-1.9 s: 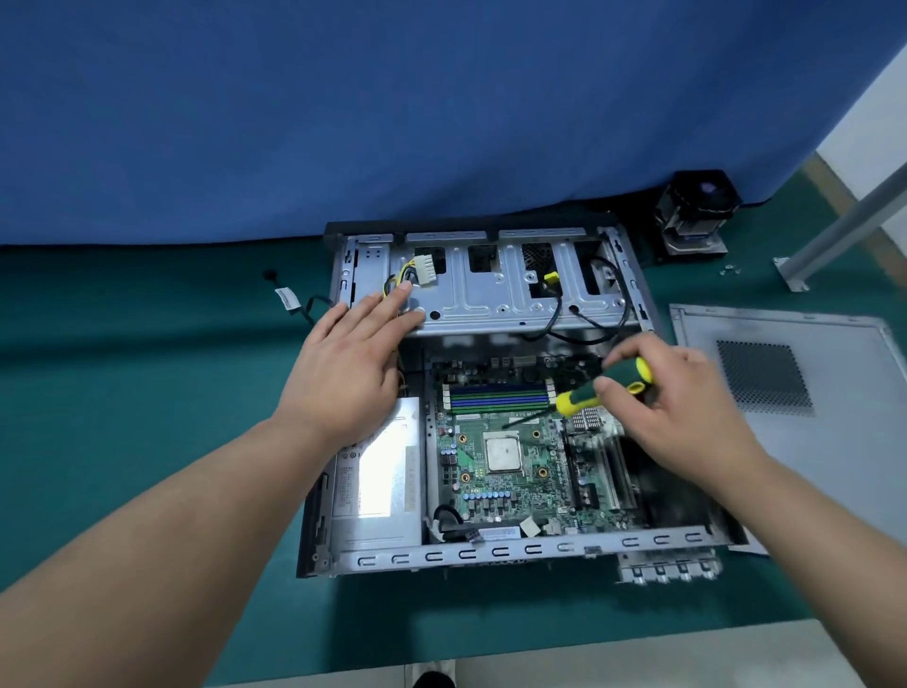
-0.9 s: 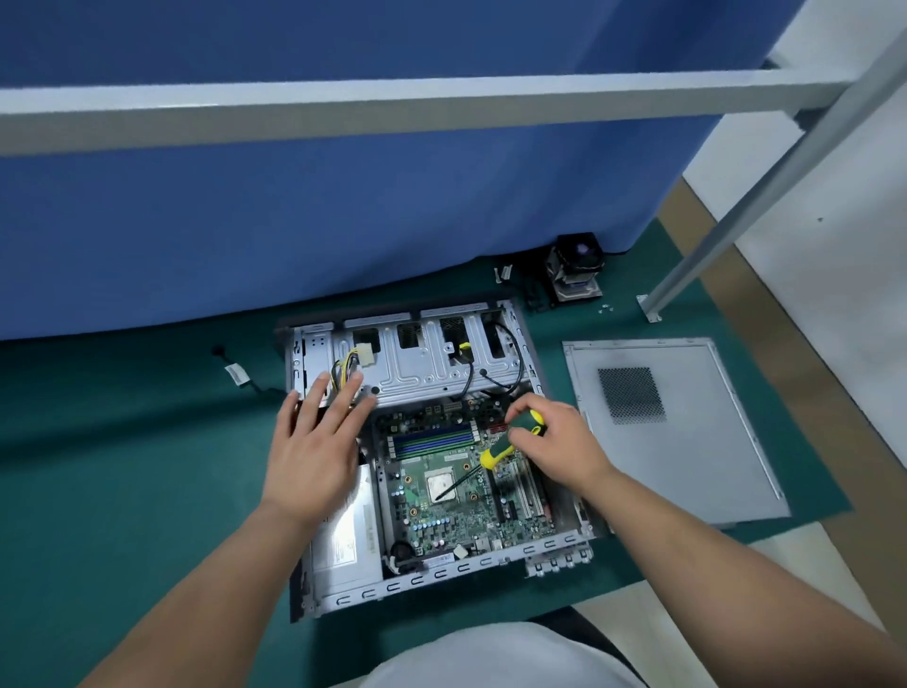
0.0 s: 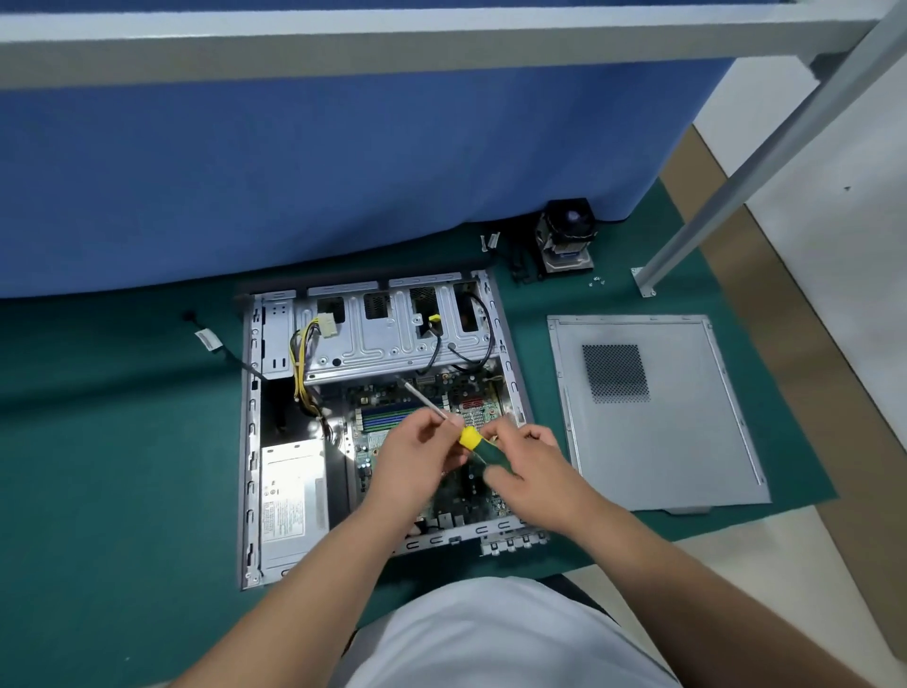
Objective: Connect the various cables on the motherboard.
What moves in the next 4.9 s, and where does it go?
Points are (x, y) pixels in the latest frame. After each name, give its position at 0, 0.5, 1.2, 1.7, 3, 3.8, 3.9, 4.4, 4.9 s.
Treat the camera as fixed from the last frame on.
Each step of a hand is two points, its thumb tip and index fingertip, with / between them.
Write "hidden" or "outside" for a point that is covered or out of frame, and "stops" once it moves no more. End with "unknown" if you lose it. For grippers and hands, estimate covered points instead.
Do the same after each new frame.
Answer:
green and yellow screwdriver: (466, 436) (562, 362) (527, 365) stops
fan cable with small white connector: (413, 530) (413, 530) (413, 530) (413, 530) (414, 529) (440, 469) (437, 467) (435, 470) (429, 473)
left hand: (461, 416)/(463, 433) (411, 347)/(396, 310) (413, 348)/(394, 309) (416, 360)/(399, 319) (359, 456)/(360, 447) (431, 467)/(435, 473) (428, 469)/(431, 471) (425, 473)/(431, 473) (422, 470)/(425, 476)
right hand: (483, 457)/(484, 443) (553, 371)/(551, 385) (529, 378)/(540, 371) (537, 359)/(536, 343) (415, 524)/(417, 523) (440, 476)/(439, 453) (436, 478)/(437, 454) (438, 473)/(432, 467) (435, 476)/(432, 473)

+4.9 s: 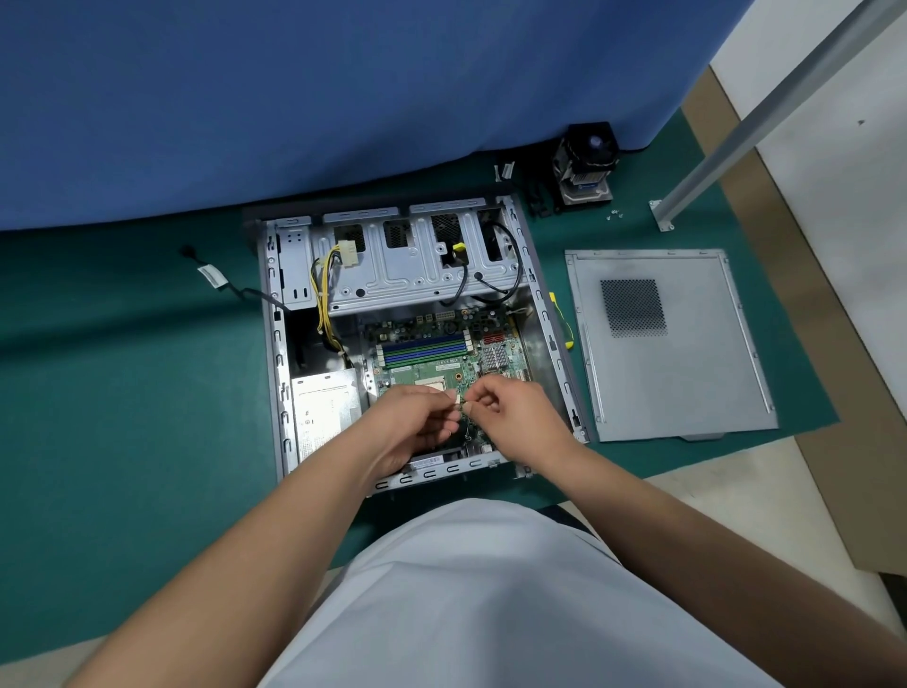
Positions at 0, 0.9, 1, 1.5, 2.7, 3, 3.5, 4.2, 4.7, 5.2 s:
fan cable with small white connector: (461, 403) (459, 402) (459, 401) (461, 402) (478, 429) (479, 429) (478, 428) (478, 431) (475, 431) (479, 438)
left hand: (454, 399)/(457, 405) (455, 400)/(460, 410) (456, 399)/(461, 411) (454, 389)/(464, 402) (365, 357)/(357, 362) (365, 356)/(357, 362) (365, 356)/(357, 366) (364, 357)/(355, 367) (364, 358)/(357, 369) (361, 357)/(361, 315)
right hand: (468, 404)/(464, 402) (463, 405)/(461, 401) (463, 404)/(460, 400) (469, 398)/(466, 400) (486, 416)/(493, 425) (484, 414)/(492, 422) (487, 414)/(492, 419) (483, 417)/(487, 421) (488, 415)/(489, 421) (493, 346)/(499, 335)

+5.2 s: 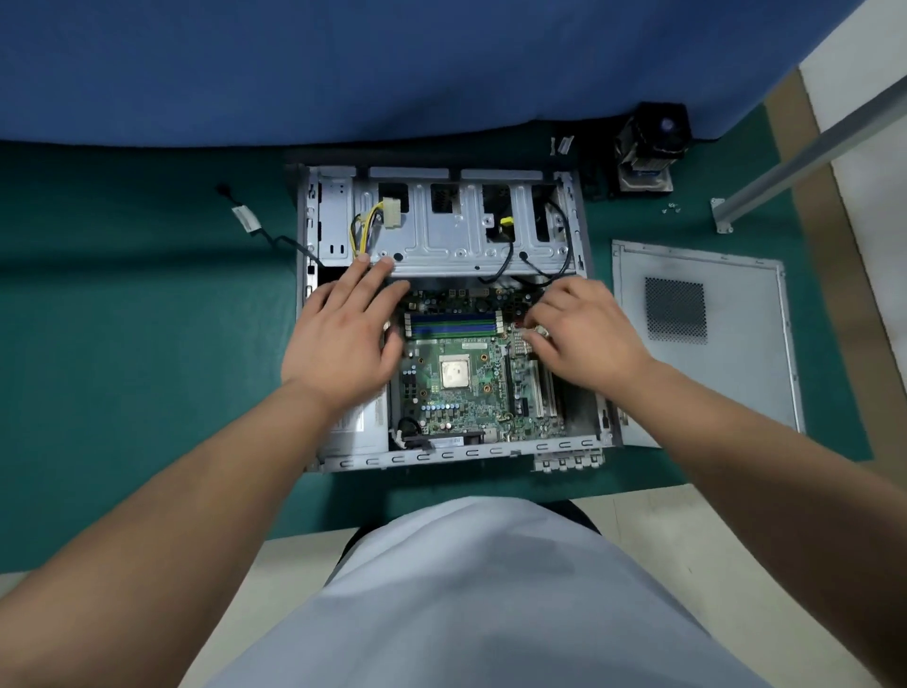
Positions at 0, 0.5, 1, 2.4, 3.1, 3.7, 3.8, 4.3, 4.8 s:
black cable with orange connector: (570, 248) (570, 248) (554, 221) (551, 286) (517, 323) (478, 333) (473, 337) (462, 352) (470, 362)
left hand: (391, 327)/(396, 283) (391, 327)/(396, 275) (389, 328)/(396, 276) (401, 314)/(404, 279) (523, 334)/(522, 326) (510, 386)/(511, 378) (515, 390)/(515, 383) (548, 405)/(550, 400) (544, 414)/(563, 410)
right hand: (528, 333)/(535, 323) (549, 262)/(556, 249) (575, 242)/(565, 226) (542, 307)/(528, 303) (515, 380)/(500, 377) (522, 236)/(521, 196) (513, 222)/(509, 180) (507, 225)/(505, 185) (512, 219)/(506, 184)

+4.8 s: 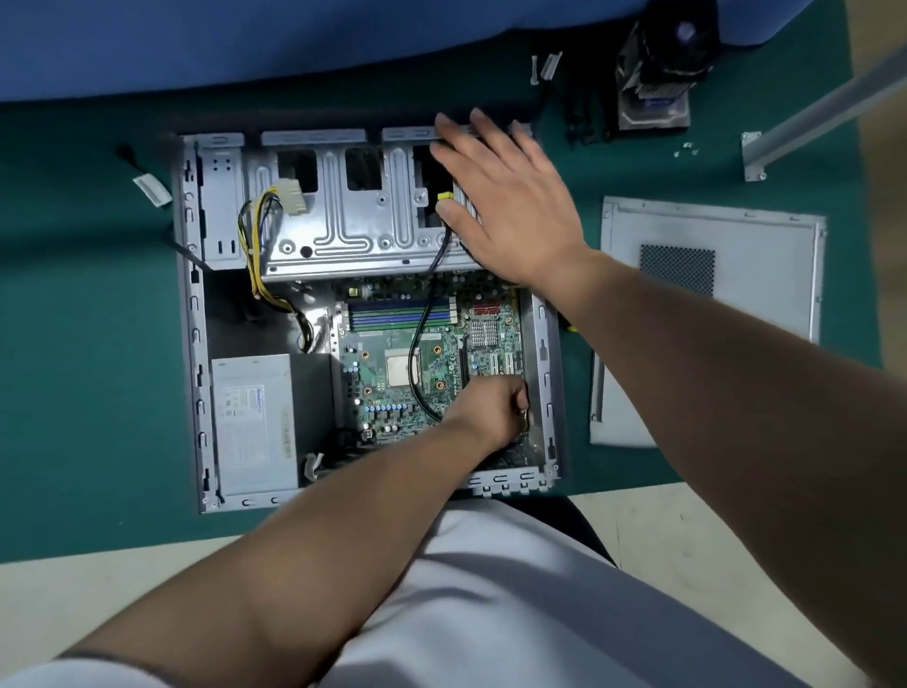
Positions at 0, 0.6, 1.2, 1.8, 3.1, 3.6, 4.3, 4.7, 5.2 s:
black cable with orange connector: (411, 366) (409, 371) (411, 369) (410, 370) (431, 366) (450, 344) (458, 353) (457, 350) (459, 371)
left hand: (502, 416)/(520, 416) (502, 416)/(518, 413) (514, 417)/(520, 402) (501, 413)/(508, 375) (429, 347)/(439, 334) (419, 324)/(459, 280) (408, 316)/(463, 305) (417, 316)/(461, 308) (415, 326)/(468, 315)
right hand: (449, 195)/(446, 141) (447, 198)/(448, 148) (448, 199)/(449, 152) (447, 199)/(449, 155) (430, 391)/(438, 390) (479, 386)/(467, 328) (496, 387)/(474, 342) (486, 392)/(475, 372) (505, 432)/(483, 405)

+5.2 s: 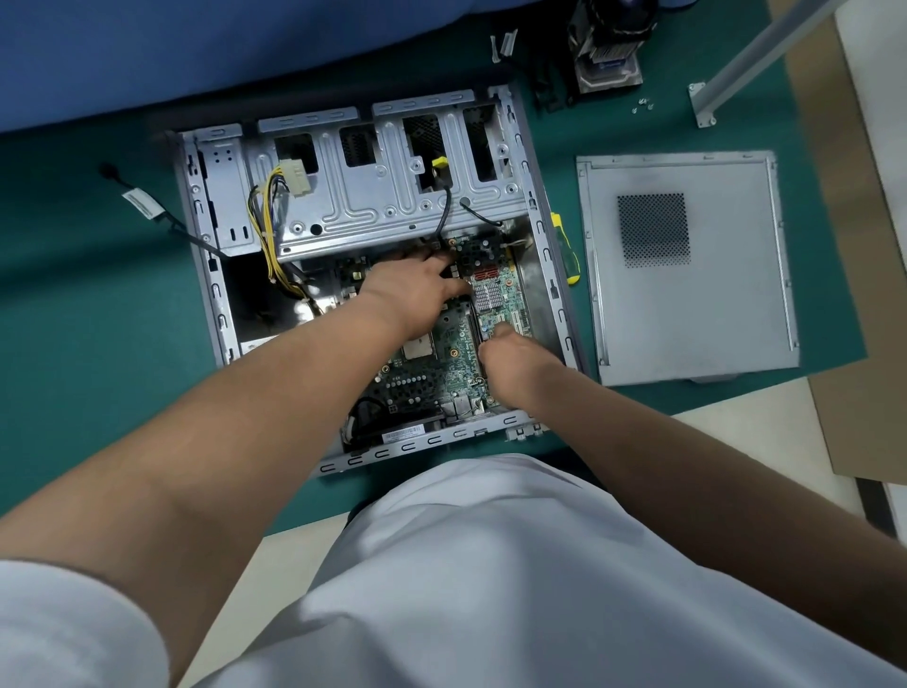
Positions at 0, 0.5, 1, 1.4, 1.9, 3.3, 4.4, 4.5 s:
black cable with orange connector: (475, 326) (474, 330) (476, 336) (475, 330) (472, 320) (485, 362) stops
thin cable with green connector: (483, 217) (483, 217) (483, 217) (483, 217) (483, 217) (488, 202) (484, 186) (480, 186)
left hand: (423, 296)/(470, 279) (423, 299)/(469, 278) (428, 305)/(468, 280) (430, 303)/(468, 276) (410, 303)/(448, 275) (344, 301)/(351, 235) stops
right hand: (525, 381)/(499, 362) (521, 383)/(491, 347) (518, 387)/(506, 376) (515, 386)/(495, 352) (504, 376)/(492, 355) (484, 192)/(478, 206) (504, 190)/(494, 171) (499, 192)/(484, 173)

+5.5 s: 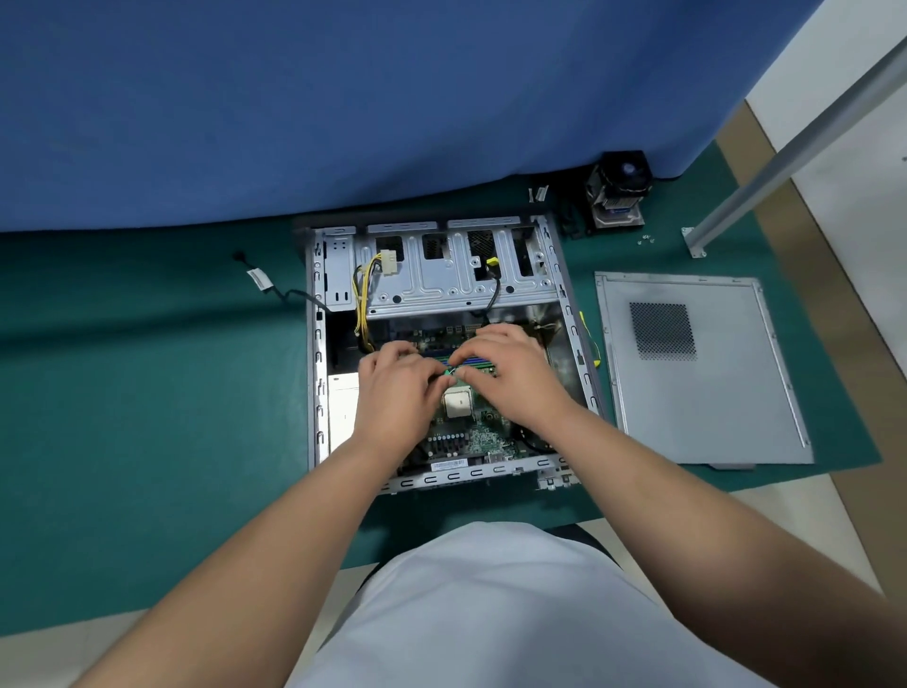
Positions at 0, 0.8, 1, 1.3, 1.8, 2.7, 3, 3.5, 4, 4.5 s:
thin cable with green connector: (462, 367) (444, 366) (435, 364) (419, 345) (414, 337) (408, 334) (407, 335) (408, 331) (409, 336) hidden
left hand: (451, 376)/(443, 376) (371, 352)/(374, 320) (365, 346)/(368, 309) (362, 345)/(368, 306) (357, 342)/(369, 302) stops
right hand: (456, 368)/(451, 363) (435, 360)/(435, 360) (429, 355)/(426, 354) (421, 342)/(424, 349) (417, 334)/(407, 333) (409, 338)/(410, 339) (409, 340)/(409, 344) (410, 339)/(407, 337) (431, 343)/(403, 335) (423, 358)/(409, 350)

